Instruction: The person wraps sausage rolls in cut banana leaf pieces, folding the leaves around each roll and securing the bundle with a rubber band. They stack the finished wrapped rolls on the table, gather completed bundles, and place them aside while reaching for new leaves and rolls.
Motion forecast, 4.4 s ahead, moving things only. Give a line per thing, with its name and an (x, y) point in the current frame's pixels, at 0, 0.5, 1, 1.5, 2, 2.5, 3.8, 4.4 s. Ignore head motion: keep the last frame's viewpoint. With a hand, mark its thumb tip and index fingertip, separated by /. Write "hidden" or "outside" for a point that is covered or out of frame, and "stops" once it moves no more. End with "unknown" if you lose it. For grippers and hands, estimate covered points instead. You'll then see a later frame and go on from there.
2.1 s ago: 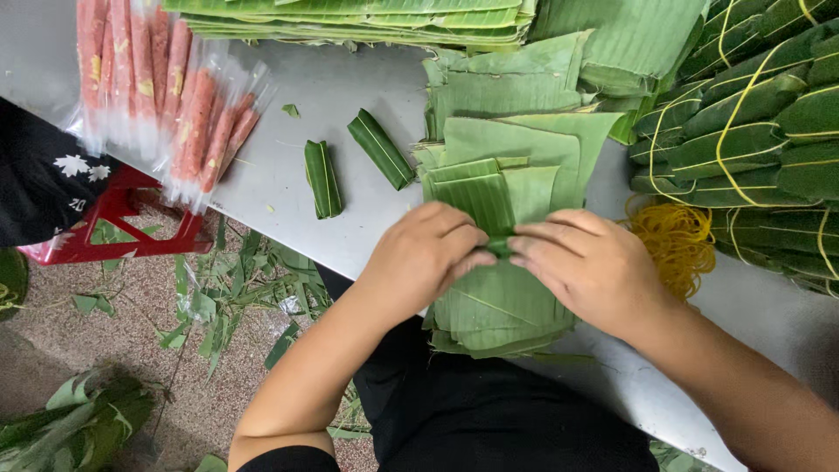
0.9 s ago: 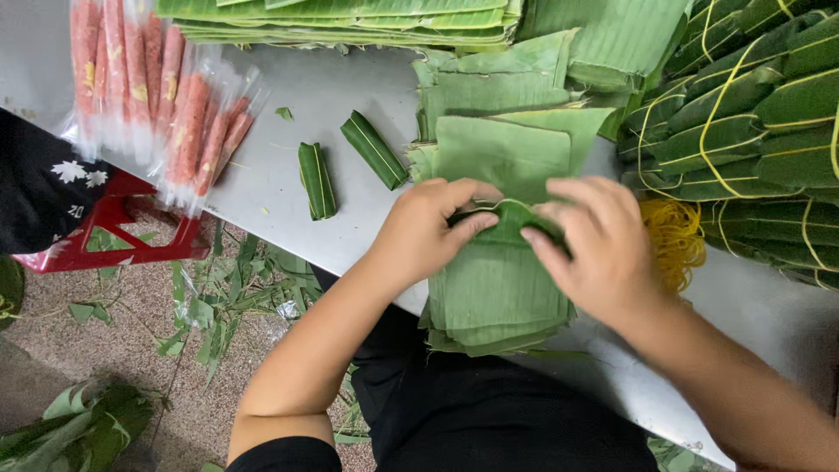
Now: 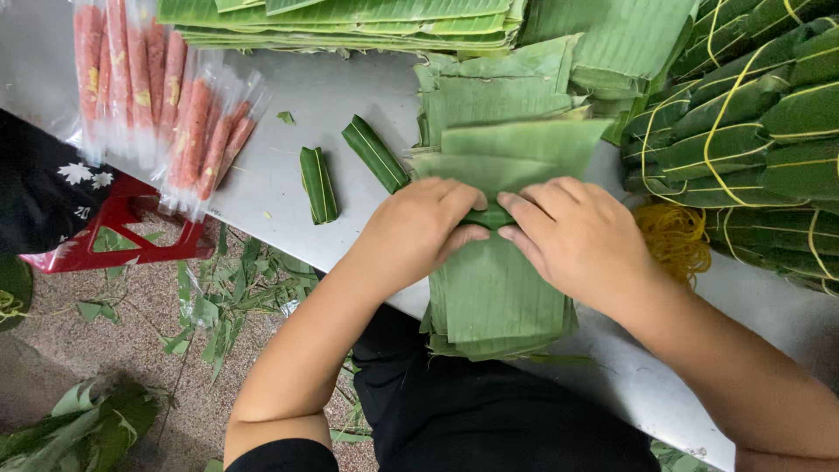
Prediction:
banana leaf wrapped roll: (490, 215) (481, 197) (490, 271) (500, 293) (500, 316) (497, 288) (513, 319) (451, 256)
yellow rubber band: hidden hidden hidden hidden hidden hidden (635, 257) (461, 287)
left hand: (482, 236)/(477, 203) (489, 219)/(471, 169) (486, 285)/(494, 257) (505, 369)/(477, 226) (504, 375)/(521, 285) (506, 361)/(490, 252) (512, 379)/(500, 255) (480, 310)/(428, 208)
right hand: (508, 235)/(505, 198) (510, 222)/(507, 170) (508, 333)/(489, 268) (522, 384)/(493, 271) (494, 365)/(492, 343) (520, 363)/(515, 295) (635, 255)/(636, 248) (506, 365)/(503, 345)

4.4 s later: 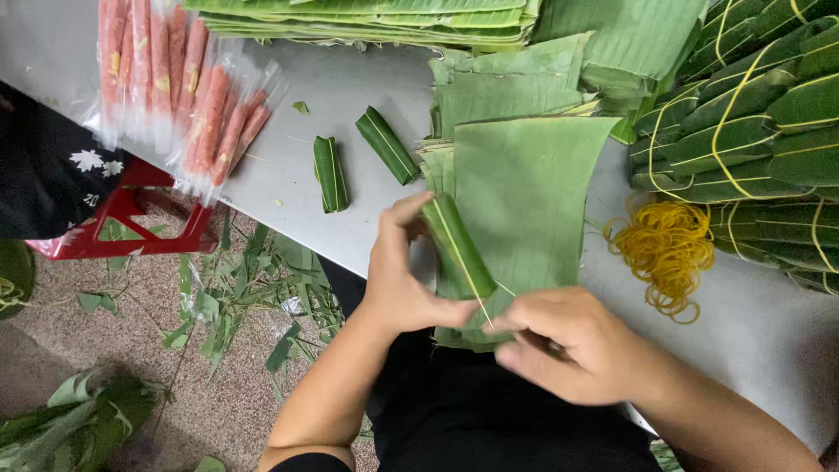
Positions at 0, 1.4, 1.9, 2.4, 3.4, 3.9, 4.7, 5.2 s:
banana leaf wrapped roll: (460, 246) (476, 312) (359, 169) (381, 159) stops
yellow rubber band: (469, 278) (511, 308) (356, 156) hidden hidden hidden hidden (393, 162)
large glossy banana leaf: hidden hidden (379, 11) (361, 9) (470, 198) (492, 200) (487, 191) (529, 92)
left hand: (488, 301)/(439, 199) (474, 376)/(492, 245) (378, 223)/(348, 152) (357, 172)/(368, 133) (311, 239)/(339, 214) (361, 240)/(385, 219) (411, 243)/(429, 230) (150, 249)/(155, 220)
right hand: (512, 355)/(509, 336) (513, 275)/(482, 269) (465, 31)/(467, 20) outside (516, 322)/(496, 281) (519, 319)/(475, 278) (508, 331)/(458, 300) (684, 113)/(666, 90)

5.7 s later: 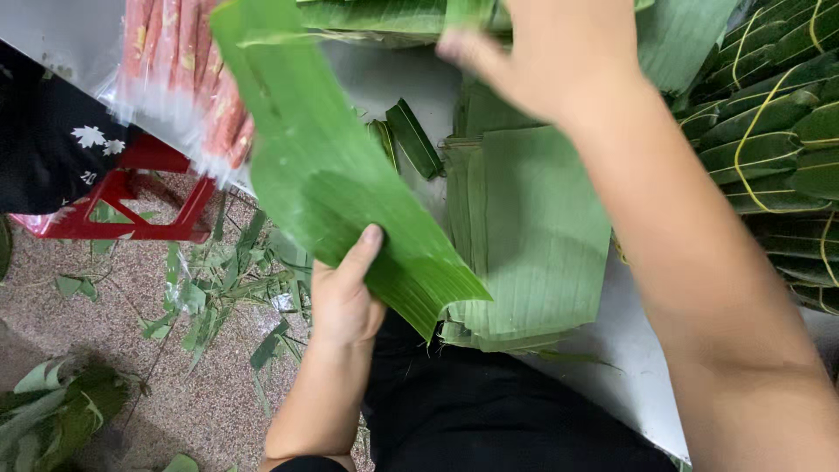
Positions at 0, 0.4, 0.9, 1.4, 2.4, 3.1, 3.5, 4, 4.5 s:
large glossy banana leaf: (528, 59) (521, 18) stops
torn banana leaf strips: (341, 184) (413, 270) (454, 211) (536, 320) (640, 208) (673, 184) (680, 194) (776, 192) (693, 190)
pale cut banana leaf sheet: (544, 229) (544, 229) (544, 229) (544, 229) (736, 93) (802, 108) (792, 130) stops
pink sausage in plastic sleeve: hidden hidden hidden hidden (243, 78) (468, 239) (640, 270) (743, 276) hidden
left hand: (372, 235)/(360, 202) (374, 215)/(386, 203) (447, 240)/(475, 218) (519, 263)/(552, 251) (276, 114)/(258, 77) (502, 240)/(496, 189) (585, 240)/(583, 248) (677, 354)/(706, 275) (633, 309)/(655, 268)

